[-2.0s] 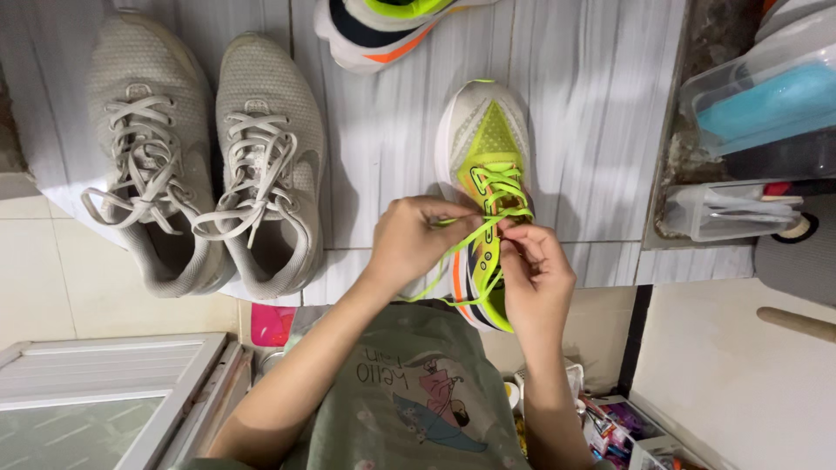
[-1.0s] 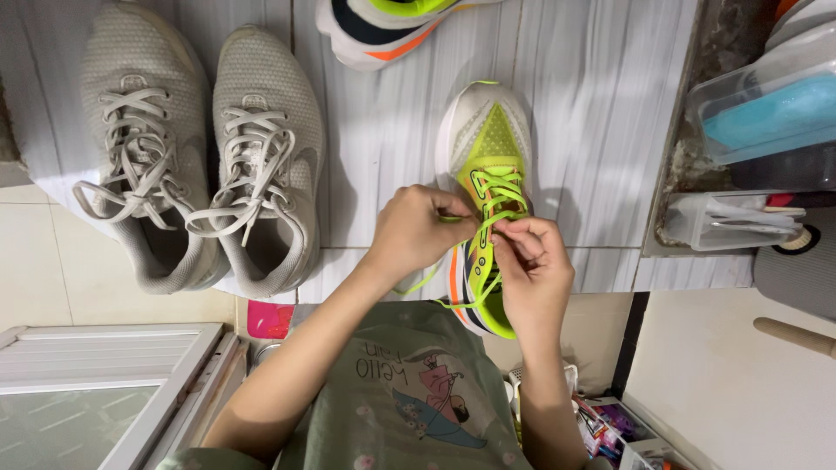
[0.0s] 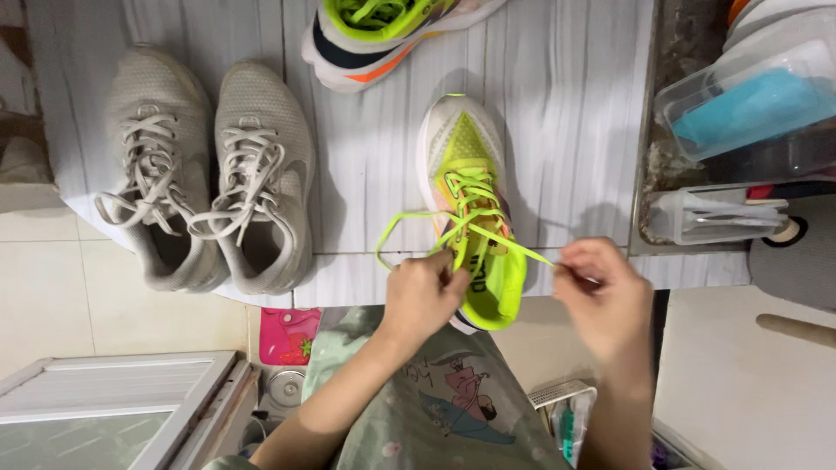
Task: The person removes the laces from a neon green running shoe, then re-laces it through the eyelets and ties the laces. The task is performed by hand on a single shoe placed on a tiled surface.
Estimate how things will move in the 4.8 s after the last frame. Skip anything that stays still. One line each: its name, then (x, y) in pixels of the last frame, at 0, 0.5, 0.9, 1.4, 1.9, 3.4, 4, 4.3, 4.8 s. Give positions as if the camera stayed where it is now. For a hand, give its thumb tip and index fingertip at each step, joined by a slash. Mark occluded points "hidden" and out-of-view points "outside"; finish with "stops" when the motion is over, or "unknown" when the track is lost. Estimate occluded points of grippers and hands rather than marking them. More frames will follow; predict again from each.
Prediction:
neon green shoelace: (470, 222) (480, 218) (484, 219) (495, 221) (490, 217) (485, 205) (484, 207) (484, 213) (486, 225)
left hand: (460, 270)/(447, 281) (473, 265)/(450, 267) (466, 255)/(449, 255) (470, 251)/(453, 251) (473, 248)/(454, 248) (460, 240)/(467, 220) (470, 251)/(449, 250) (462, 252)/(444, 252) (496, 277)/(484, 262)
right hand: (561, 272)/(566, 255) (524, 255)/(525, 229) (512, 247)/(515, 240) (622, 264)/(628, 239) (510, 237)/(508, 222) (515, 222)/(510, 204) (495, 266)/(503, 245) (506, 266)/(511, 256) (536, 295)/(533, 293)

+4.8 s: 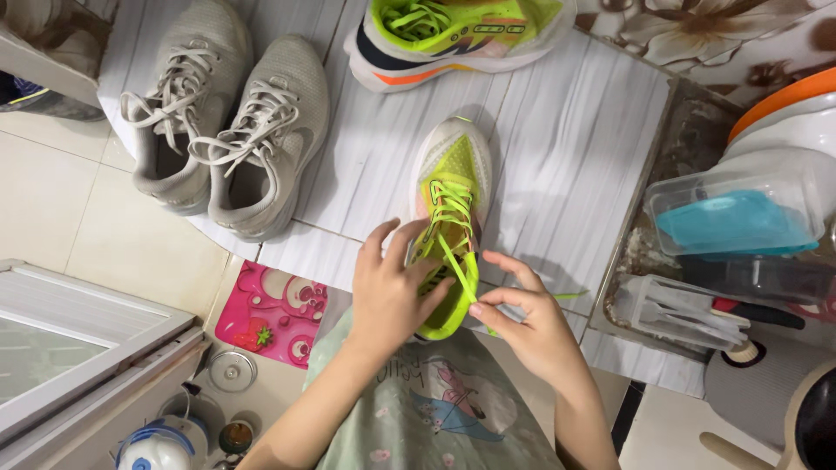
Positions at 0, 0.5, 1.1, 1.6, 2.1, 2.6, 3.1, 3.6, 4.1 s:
left hand: (443, 283)/(435, 263) (438, 272)/(441, 262) (407, 277)/(417, 268) (425, 256)/(426, 247) (375, 247)/(385, 248) (434, 258)/(419, 249) (451, 253)/(440, 236) (427, 229)/(433, 217) (402, 232)/(395, 243)
right hand: (476, 312)/(476, 311) (485, 340)/(487, 337) (483, 350)/(482, 344) (494, 340)/(489, 341) (498, 344)/(492, 348) (503, 343)/(496, 345) (517, 334)/(511, 338) (533, 327)/(526, 332) (557, 315)/(550, 315)

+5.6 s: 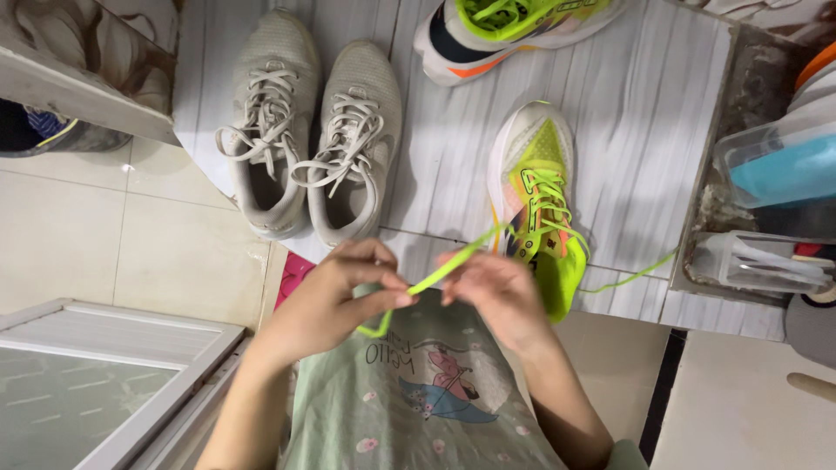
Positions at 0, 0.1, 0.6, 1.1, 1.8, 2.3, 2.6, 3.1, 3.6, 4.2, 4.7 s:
neon green running shoe: (538, 209) (538, 209) (538, 209) (538, 209) (530, 215) stops
neon green shoelace: (502, 227) (497, 220) (507, 220) (504, 220) (532, 207) (543, 206) (545, 203) (548, 201) (541, 210) (544, 216) (539, 224)
left hand: (406, 306)/(407, 298) (424, 292)/(423, 283) (435, 214)/(446, 214) (419, 202)/(431, 209) (523, 245)/(525, 223) (510, 235)/(509, 226) (516, 229)/(514, 222) (538, 232)/(541, 214) (534, 248)/(518, 243) (535, 254)/(517, 256) (533, 253)/(519, 252)
right hand: (464, 281)/(451, 267) (421, 306)/(414, 290) (441, 321)/(440, 310) (542, 308)/(538, 293) (539, 235)/(554, 210) (547, 247)/(550, 230) (541, 243)/(543, 224) (544, 240)/(546, 226) (605, 289)/(613, 284) (542, 253)/(548, 243) (618, 364)/(613, 352)

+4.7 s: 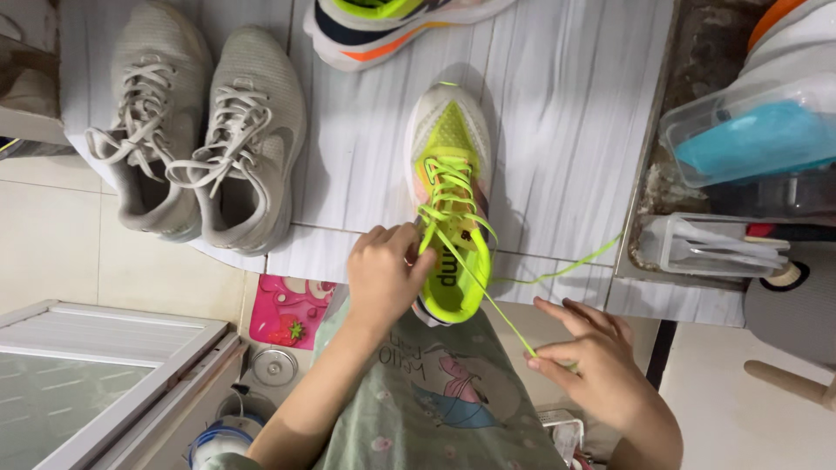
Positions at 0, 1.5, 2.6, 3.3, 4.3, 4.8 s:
neon green running shoe: (449, 204) (445, 192) (441, 185) (434, 194) stops
neon green shoelace: (449, 217) (449, 187) (443, 179) (439, 182) stops
left hand: (429, 250)/(413, 250) (435, 226)/(424, 206) (420, 203)/(412, 197) (428, 204)/(414, 211) (414, 228)/(396, 239) (428, 232)/(425, 200)
right hand: (528, 365)/(526, 352) (454, 224)/(457, 196) (432, 221)/(439, 211) (432, 226)/(440, 219) (445, 228)/(451, 213) (439, 241)/(449, 232)

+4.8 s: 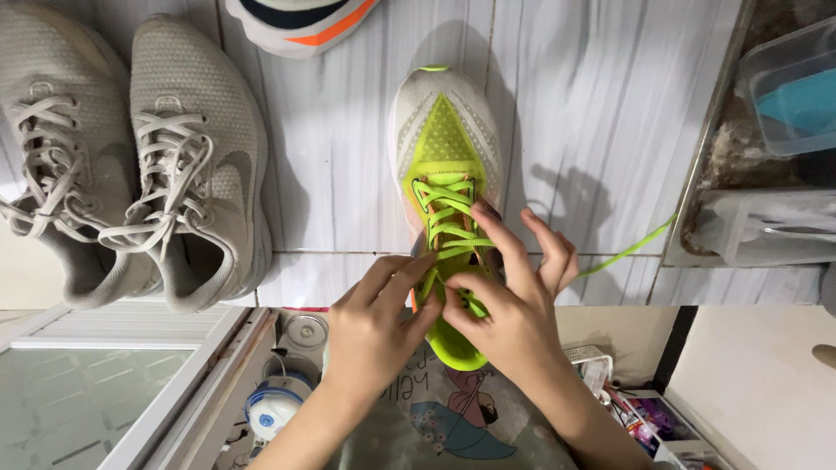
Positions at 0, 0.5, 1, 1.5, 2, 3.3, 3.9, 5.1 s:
neon green running shoe: (448, 217) (450, 219) (448, 227) (450, 234) (450, 234) (450, 234) (450, 234) (438, 217)
neon green shoelace: (451, 227) (453, 238) (460, 246) (485, 273) (536, 273) (525, 275) (506, 262) (464, 220)
left hand: (435, 292)/(428, 256) (425, 293)/(422, 253) (424, 295)/(408, 267) (549, 324)/(577, 312) (497, 227)/(528, 203) (512, 192)/(535, 169) (481, 199)/(487, 168) (443, 285)/(443, 268)
right hand: (450, 293)/(462, 287) (499, 270)/(501, 239) (571, 338)/(565, 321) (603, 364)/(599, 339) (616, 374)/(603, 353) (541, 337)/(534, 331) (571, 365)/(562, 362) (480, 272)/(488, 239)

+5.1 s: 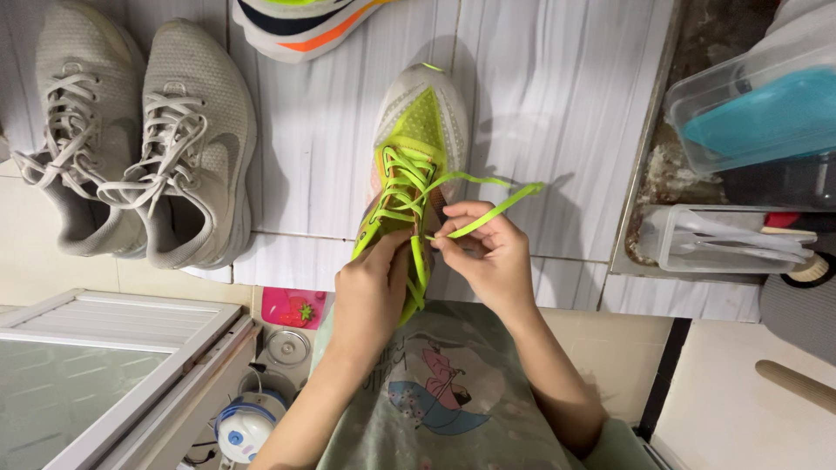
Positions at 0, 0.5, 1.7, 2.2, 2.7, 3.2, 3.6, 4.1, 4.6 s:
neon green running shoe: (406, 191) (408, 189) (417, 194) (419, 197) (416, 192) (424, 187) (413, 184) stops
neon green shoelace: (428, 193) (430, 192) (425, 201) (417, 221) (403, 195) (412, 184) (407, 186) (402, 178) (409, 189)
left hand: (405, 247)/(406, 232) (407, 246)/(403, 237) (423, 269)/(413, 245) (294, 318)/(298, 317) (400, 258)/(391, 244) (393, 279)/(381, 282) (379, 236)/(366, 200) (374, 232)/(364, 194) (369, 233)/(367, 191)
right hand: (441, 243)/(449, 212) (424, 249)/(433, 207) (433, 271)/(444, 218) (436, 268)/(448, 217) (429, 275)/(440, 224) (429, 268)/(446, 217) (420, 228)/(430, 217) (406, 217)/(413, 203) (428, 240)/(424, 222)

